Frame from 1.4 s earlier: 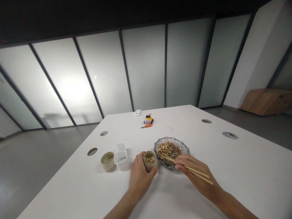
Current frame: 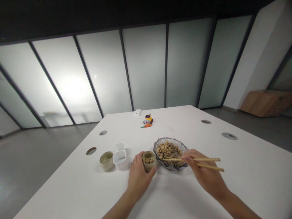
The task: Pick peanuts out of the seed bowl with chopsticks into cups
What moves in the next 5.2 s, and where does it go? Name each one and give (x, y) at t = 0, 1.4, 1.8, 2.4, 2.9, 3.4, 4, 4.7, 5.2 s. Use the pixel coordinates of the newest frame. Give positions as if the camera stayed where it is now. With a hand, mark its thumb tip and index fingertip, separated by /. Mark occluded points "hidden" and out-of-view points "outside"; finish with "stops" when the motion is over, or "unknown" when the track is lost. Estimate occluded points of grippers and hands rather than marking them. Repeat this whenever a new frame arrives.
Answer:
pair of wooden chopsticks: (193, 162) (189, 164) (189, 164) (189, 163) (191, 162) (190, 162) (187, 167) (195, 162) (189, 159)
peanut in shell: hidden hidden hidden hidden hidden (160, 154) (152, 156) hidden hidden
right hand: (184, 155)/(181, 161) (180, 160)/(177, 163) (181, 160)/(177, 162) (179, 159)/(178, 162) (181, 157)/(179, 162) (181, 157)/(179, 160) (181, 161)/(177, 165) (187, 156)/(182, 159) (183, 156)/(179, 158)

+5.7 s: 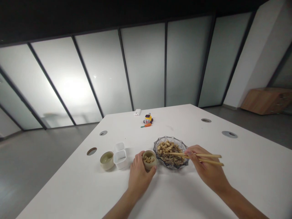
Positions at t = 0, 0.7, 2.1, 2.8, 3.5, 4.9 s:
pair of wooden chopsticks: (194, 157) (192, 157) (202, 148) (190, 159) (188, 160) (184, 162)
right hand: (187, 150)/(184, 157) (182, 153)/(180, 155) (200, 139)/(196, 144) (183, 156)/(177, 154) (182, 157)/(177, 157) (177, 160)/(174, 163)

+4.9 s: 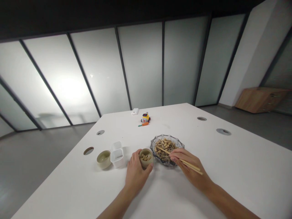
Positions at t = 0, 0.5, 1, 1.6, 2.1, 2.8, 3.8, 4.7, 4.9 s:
pair of wooden chopsticks: (180, 159) (186, 153) (181, 159) (180, 159) (183, 156) (186, 153) (189, 150) (182, 156) (180, 159)
right hand: (173, 158)/(170, 160) (180, 150)/(175, 152) (173, 156)/(170, 158) (174, 157)/(171, 160) (178, 153)/(173, 154) (183, 148)/(176, 150) (183, 147)/(180, 148) (175, 154)/(171, 154) (174, 157)/(170, 158)

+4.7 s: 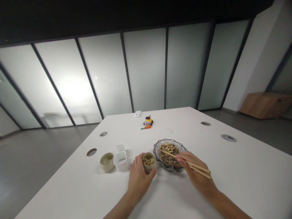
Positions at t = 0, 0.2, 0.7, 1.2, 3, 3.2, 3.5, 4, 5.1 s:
pair of wooden chopsticks: (186, 162) (183, 165) (184, 164) (192, 154) hidden (175, 188) (192, 174) (184, 165) (184, 161)
peanut in shell: hidden hidden hidden (160, 148) hidden (151, 156) hidden hidden hidden
right hand: (179, 160)/(175, 159) (177, 162)/(174, 163) (177, 161)/(173, 162) (191, 148)/(186, 152) unknown

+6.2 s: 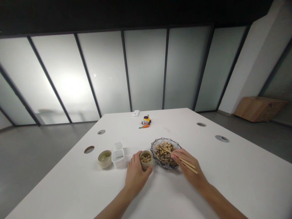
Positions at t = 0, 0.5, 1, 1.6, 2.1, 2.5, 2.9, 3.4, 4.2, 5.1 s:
pair of wooden chopsticks: (178, 158) (179, 159) (191, 151) (183, 155) (181, 162) (184, 157) (193, 154) (180, 160) (181, 159) (193, 152)
peanut in shell: hidden hidden (164, 145) (149, 156) hidden hidden hidden hidden hidden hidden
right hand: (174, 156)/(170, 157) (174, 157)/(170, 157) (188, 144)/(183, 148) (186, 147)/(179, 151) (174, 160)/(172, 162) (179, 155)/(175, 155) (187, 149)/(182, 151) (175, 158)/(170, 159) (177, 158)/(173, 156) (187, 146)/(182, 149)

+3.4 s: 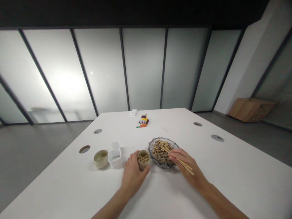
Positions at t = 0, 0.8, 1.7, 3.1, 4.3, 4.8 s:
pair of wooden chopsticks: (177, 159) (179, 157) (190, 151) (175, 161) (178, 154) (178, 155)
right hand: (172, 157)/(168, 158) (174, 157)/(170, 155) (184, 145)/(179, 148) (170, 160)/(166, 158) (173, 152)/(170, 152) (173, 153)/(170, 153)

